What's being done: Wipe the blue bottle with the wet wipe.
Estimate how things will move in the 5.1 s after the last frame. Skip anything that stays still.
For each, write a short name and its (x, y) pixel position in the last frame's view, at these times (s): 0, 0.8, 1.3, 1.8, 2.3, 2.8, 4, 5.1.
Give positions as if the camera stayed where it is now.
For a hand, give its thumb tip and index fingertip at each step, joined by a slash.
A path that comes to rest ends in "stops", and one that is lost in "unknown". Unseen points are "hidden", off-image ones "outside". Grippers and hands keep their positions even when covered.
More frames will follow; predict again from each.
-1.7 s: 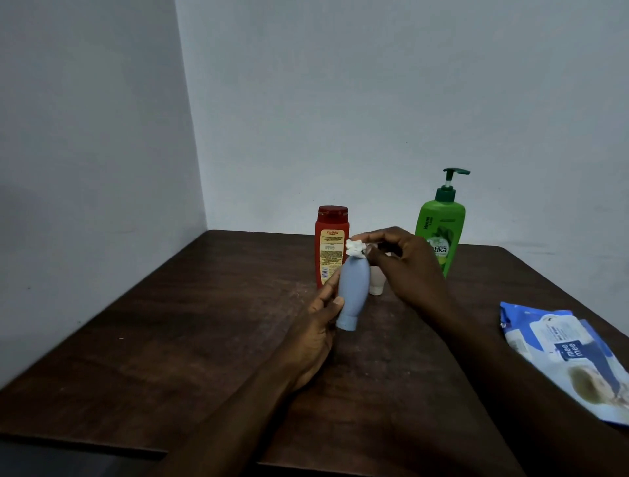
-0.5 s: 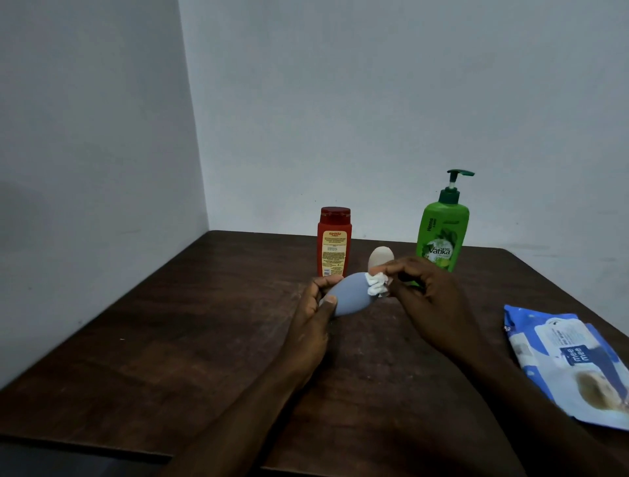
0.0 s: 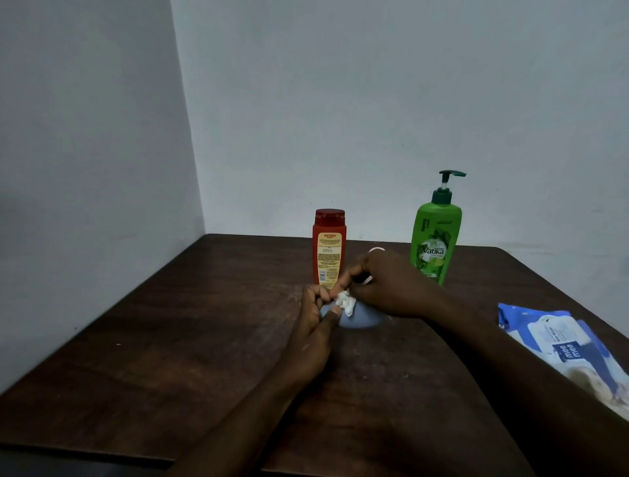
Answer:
light blue squeeze bottle: (356, 315) (356, 299) (351, 295) (345, 286) stops
crumpled white wet wipe: (345, 303) (378, 278) (365, 284) (357, 312) (344, 328) (367, 313) (359, 317) (366, 309)
left hand: (339, 304)/(338, 299) (347, 297)/(346, 282) (350, 300)/(343, 281) (342, 294)/(337, 278) (343, 297)/(332, 282) (341, 296)/(333, 277) (352, 301)/(357, 290) (347, 298)/(345, 282)
right hand: (348, 286)/(332, 292) (387, 284)/(383, 269) (372, 291)/(372, 276) (367, 317)/(363, 300) (356, 330)/(347, 312) (370, 311)/(371, 298) (363, 321)/(363, 304) (370, 315)/(372, 295)

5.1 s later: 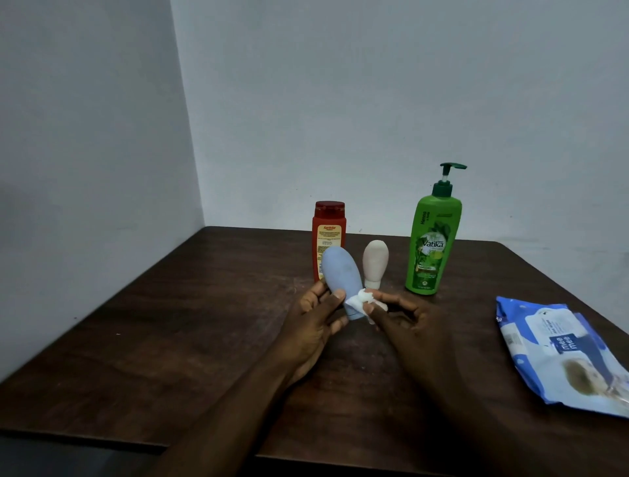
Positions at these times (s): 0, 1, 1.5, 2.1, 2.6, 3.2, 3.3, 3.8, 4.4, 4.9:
light blue squeeze bottle: (343, 279) (347, 277) (349, 280) (343, 290) (338, 286) (339, 283) (339, 283) (335, 280) (349, 292) (347, 286)
crumpled white wet wipe: (364, 302) (374, 301) (375, 300) (368, 302) (358, 312) (363, 306) (364, 306) (370, 307) (379, 274) (376, 288)
left hand: (345, 291)/(344, 275) (346, 289)/(347, 274) (347, 294)/(346, 279) (351, 294)/(357, 282) (353, 298)/(350, 285) (350, 292)/(345, 278) (350, 292)/(344, 278) (341, 284)/(340, 274) (354, 289)/(354, 287) (351, 281)/(351, 276)
right hand: (368, 308)/(370, 288) (378, 299)/(371, 293) (380, 298)/(374, 290) (371, 302)/(370, 294) (361, 314)/(363, 300) (364, 310)/(369, 294) (366, 309)/(370, 294) (371, 301)/(362, 296) (382, 280)/(391, 265) (387, 300)/(383, 282)

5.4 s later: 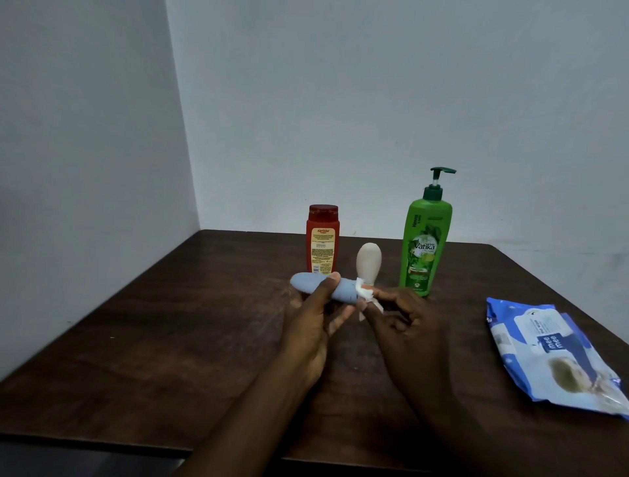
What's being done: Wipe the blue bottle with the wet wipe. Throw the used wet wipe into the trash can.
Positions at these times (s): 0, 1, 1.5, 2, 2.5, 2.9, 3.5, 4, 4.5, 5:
light blue squeeze bottle: (322, 286) (290, 277) (276, 267) stops
crumpled white wet wipe: (366, 294) (312, 297) (294, 284) (284, 280) (286, 278) (286, 278) (291, 288) (353, 310) (382, 324) (440, 367)
left hand: (337, 280)/(328, 276) (305, 286)/(287, 280) (285, 278)/(271, 266) (276, 275)/(264, 261) (277, 273)/(268, 261) (276, 272)/(266, 259) (264, 281)/(262, 274) (342, 302)/(349, 290) (368, 319)/(379, 308) (432, 362)/(437, 344)
right hand: (366, 305)/(369, 288) (308, 295)/(308, 289) (290, 288)/(292, 279) (280, 283)/(287, 274) (281, 281)/(288, 270) (284, 280)/(290, 269) (290, 292)/(290, 277) (357, 311)/(359, 294) (392, 332)/(392, 313) (449, 378)/(452, 356)

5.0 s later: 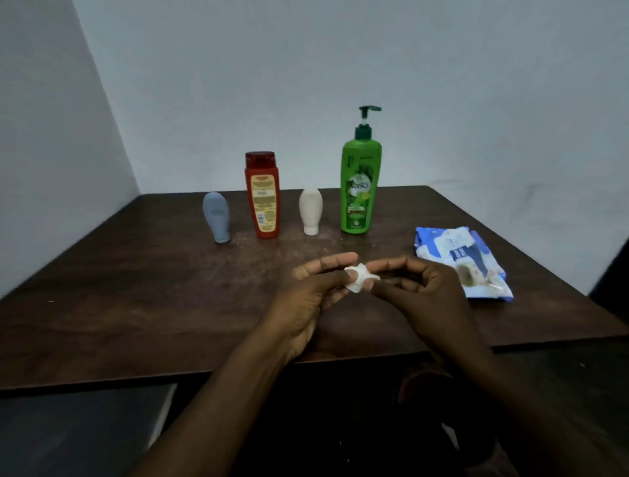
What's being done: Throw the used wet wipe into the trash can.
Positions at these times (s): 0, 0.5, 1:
crumpled white wet wipe: (361, 277) (515, 365) (482, 411)
left hand: (354, 275)/(358, 260) (518, 373)/(515, 354) (479, 415)/(477, 401)
right hand: (367, 285)/(369, 267) (543, 389)/(535, 356) (494, 423)/(490, 406)

